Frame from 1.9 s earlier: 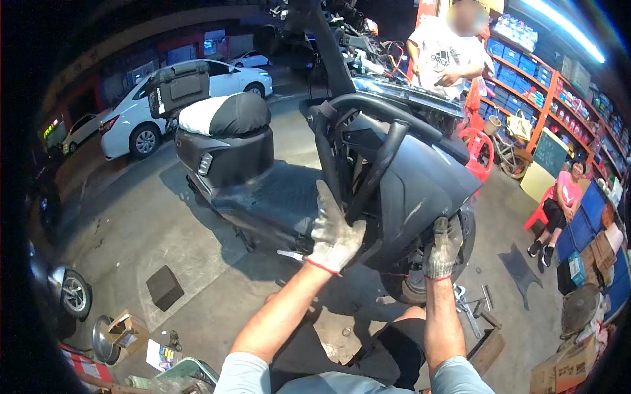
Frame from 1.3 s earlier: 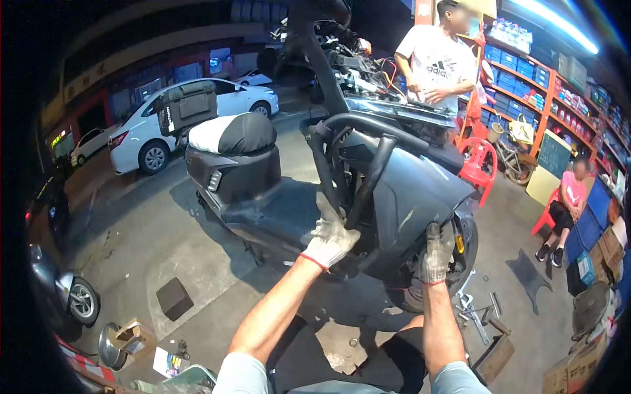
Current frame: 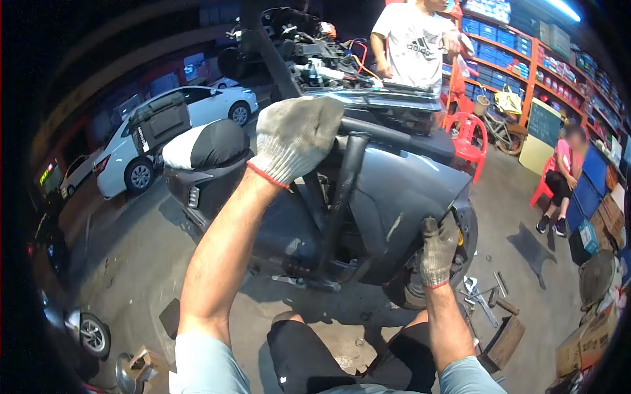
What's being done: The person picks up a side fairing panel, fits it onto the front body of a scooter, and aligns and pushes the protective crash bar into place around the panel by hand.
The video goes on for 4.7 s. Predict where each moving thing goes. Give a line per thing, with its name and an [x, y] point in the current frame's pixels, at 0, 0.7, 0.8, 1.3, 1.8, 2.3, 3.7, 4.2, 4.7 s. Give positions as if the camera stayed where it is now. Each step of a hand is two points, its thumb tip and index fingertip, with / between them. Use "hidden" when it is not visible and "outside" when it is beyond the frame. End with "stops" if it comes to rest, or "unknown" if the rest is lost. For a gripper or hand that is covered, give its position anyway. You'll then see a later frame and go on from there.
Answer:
grey side fairing panel: [394, 207] [394, 202] [393, 202] [389, 202] [384, 202] [383, 202] [384, 202] [370, 201] [367, 199]
left hand: [330, 118]/[332, 110] [323, 121]/[330, 107] [325, 120]/[329, 108] [324, 117]/[327, 108] [321, 118]/[328, 108] [316, 120]/[329, 102] [319, 121]/[326, 105] [323, 115]/[323, 111] [267, 189]/[261, 183]
right hand: [426, 216]/[430, 210] [427, 212]/[430, 199] [425, 209]/[429, 198] [415, 214]/[422, 204] [425, 197]/[424, 189] [426, 190]/[429, 179] [423, 185]/[429, 172] [408, 194]/[413, 183] [396, 194]/[414, 202]

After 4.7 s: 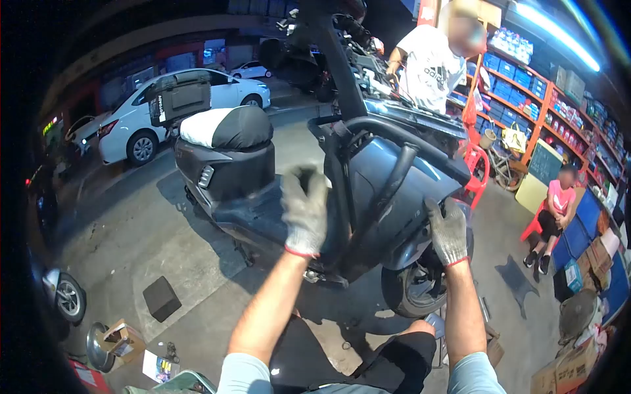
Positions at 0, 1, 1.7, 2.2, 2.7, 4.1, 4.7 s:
grey side fairing panel: [399, 202] [403, 194] [397, 203] [383, 191] [384, 198] [397, 198] [392, 191]
black tubular crash bar: [391, 185] [393, 179] [382, 183] [373, 175] [381, 183] [392, 180] [377, 173]
left hand: [321, 175]/[313, 169] [355, 186]/[333, 182] [359, 178]/[329, 172] [344, 176]/[330, 174] [354, 181]/[337, 182] [363, 186]/[336, 200] [354, 227]/[339, 219]
right hand: [427, 201]/[436, 211] [425, 205]/[434, 213] [413, 226]/[423, 233] [388, 261]/[398, 261] [384, 260]/[394, 263] [385, 254]/[397, 260] [391, 246]/[393, 255]

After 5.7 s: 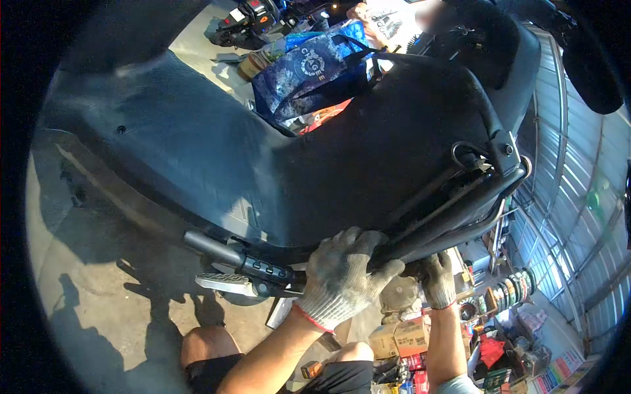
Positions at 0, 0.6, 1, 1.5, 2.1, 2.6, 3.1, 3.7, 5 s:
grey side fairing panel: [449, 225] [438, 238] [464, 224] [465, 222] [470, 218] [470, 222] [467, 218] [445, 214] [428, 226]
black tubular crash bar: [454, 212] [447, 228] [462, 215] [459, 212] [462, 208] [459, 209] [445, 198] [449, 206] [452, 223]
left hand: [394, 260]/[377, 238] [321, 210]/[327, 203] [416, 261]/[405, 224] [415, 254]/[409, 223] [426, 249]/[417, 220] [428, 249]/[415, 220] [428, 250]/[418, 218] [433, 234]/[386, 247] [438, 208]/[399, 220]
right hand: [431, 249]/[417, 245] [429, 248]/[424, 242] [430, 250]/[427, 240] [428, 248]/[423, 244] [430, 249]/[423, 242] [449, 242]/[437, 238] [485, 235]/[479, 226] [439, 246]/[430, 241] [421, 260]/[417, 253]

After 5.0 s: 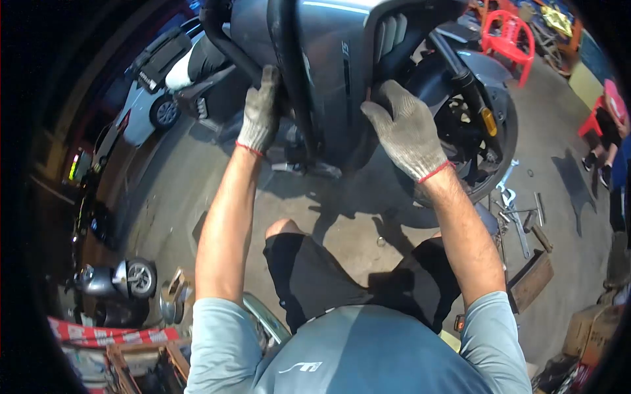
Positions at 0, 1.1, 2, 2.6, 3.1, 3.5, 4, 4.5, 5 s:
grey side fairing panel: [320, 69] [342, 34] [326, 63] [322, 62] [334, 59] [322, 57] [296, 57] [293, 57] [308, 83]
black tubular crash bar: [288, 59] [306, 53] [267, 70] [266, 66] [282, 65] [278, 64] [275, 65] [269, 66] [293, 85]
left hand: [271, 66]/[288, 89] [303, 111]/[306, 102] [276, 112]/[287, 91] [281, 103]/[285, 92] [290, 104]/[295, 98] [274, 103]/[294, 95] [274, 102]/[292, 94] [276, 108]/[289, 93] [294, 136]/[298, 126]
right hand: [371, 104]/[383, 98] [360, 105]/[376, 95] [373, 123]/[398, 113] [364, 115]/[381, 115] [365, 117]/[385, 107] [348, 112]/[366, 102] [300, 86]/[330, 72] [309, 96]/[318, 82] [317, 98]/[334, 88]

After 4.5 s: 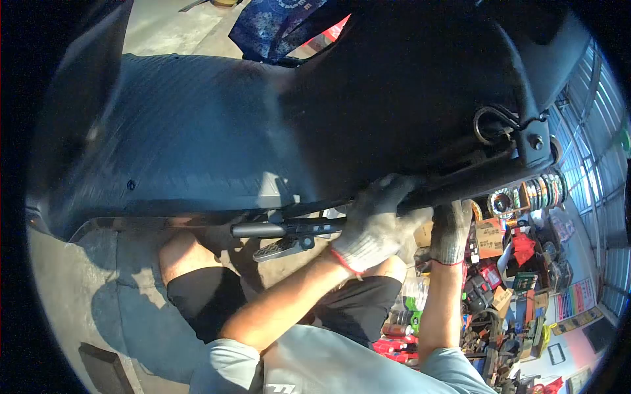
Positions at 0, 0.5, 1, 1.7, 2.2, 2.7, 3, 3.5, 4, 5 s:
grey side fairing panel: [463, 169] [441, 182] [440, 180] [437, 182] [452, 181] [458, 173] [460, 170] [459, 172] [467, 172] [435, 187]
black tubular crash bar: [468, 182] [449, 193] [446, 192] [444, 193] [458, 194] [462, 186] [465, 184] [465, 183] [467, 183] [453, 191]
left hand: [422, 210]/[413, 183] [353, 216]/[359, 202] [351, 213]/[352, 205] [353, 207]/[351, 201] [375, 197]/[374, 190] [420, 194]/[416, 189] [412, 179]/[411, 201] [413, 181]/[391, 202] [411, 181]/[391, 204] [411, 183]/[408, 197]
right hand: [444, 197]/[445, 183] [443, 198]/[441, 184] [441, 197]/[445, 181] [441, 193]/[443, 184] [436, 195]/[440, 185] [435, 195]/[444, 182] [437, 194]/[445, 180] [433, 194]/[442, 182] [471, 222]/[472, 213] [455, 194]/[449, 177]

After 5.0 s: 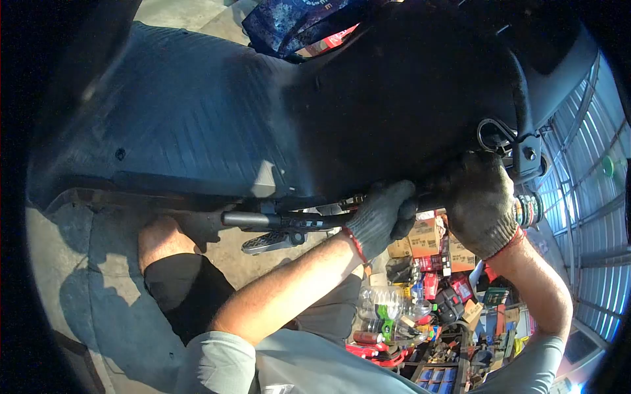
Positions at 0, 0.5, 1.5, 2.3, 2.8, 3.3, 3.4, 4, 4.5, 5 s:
grey side fairing panel: [434, 189] [427, 189] [469, 179] [430, 173] [430, 180] [437, 174] [430, 172] [447, 160] [438, 155] [449, 159]
black tubular crash bar: [444, 197] [438, 195] [459, 187] [442, 189] stops
left hand: [409, 184]/[407, 197] [408, 184]/[405, 196] [420, 189]/[416, 208] [375, 199]/[377, 185] [340, 210]/[338, 175] [339, 198]/[339, 172] [344, 197]/[344, 171] [461, 123]/[456, 109] [456, 139]/[441, 130] [482, 186]/[466, 158]
right hand: [453, 196]/[448, 180] [447, 195]/[443, 184] [463, 225]/[467, 214] [451, 187]/[460, 180] [425, 195]/[428, 191] [401, 197]/[406, 192] [399, 196]/[406, 191] [405, 198]/[414, 192] [408, 200]/[414, 196] [408, 201]/[406, 190]

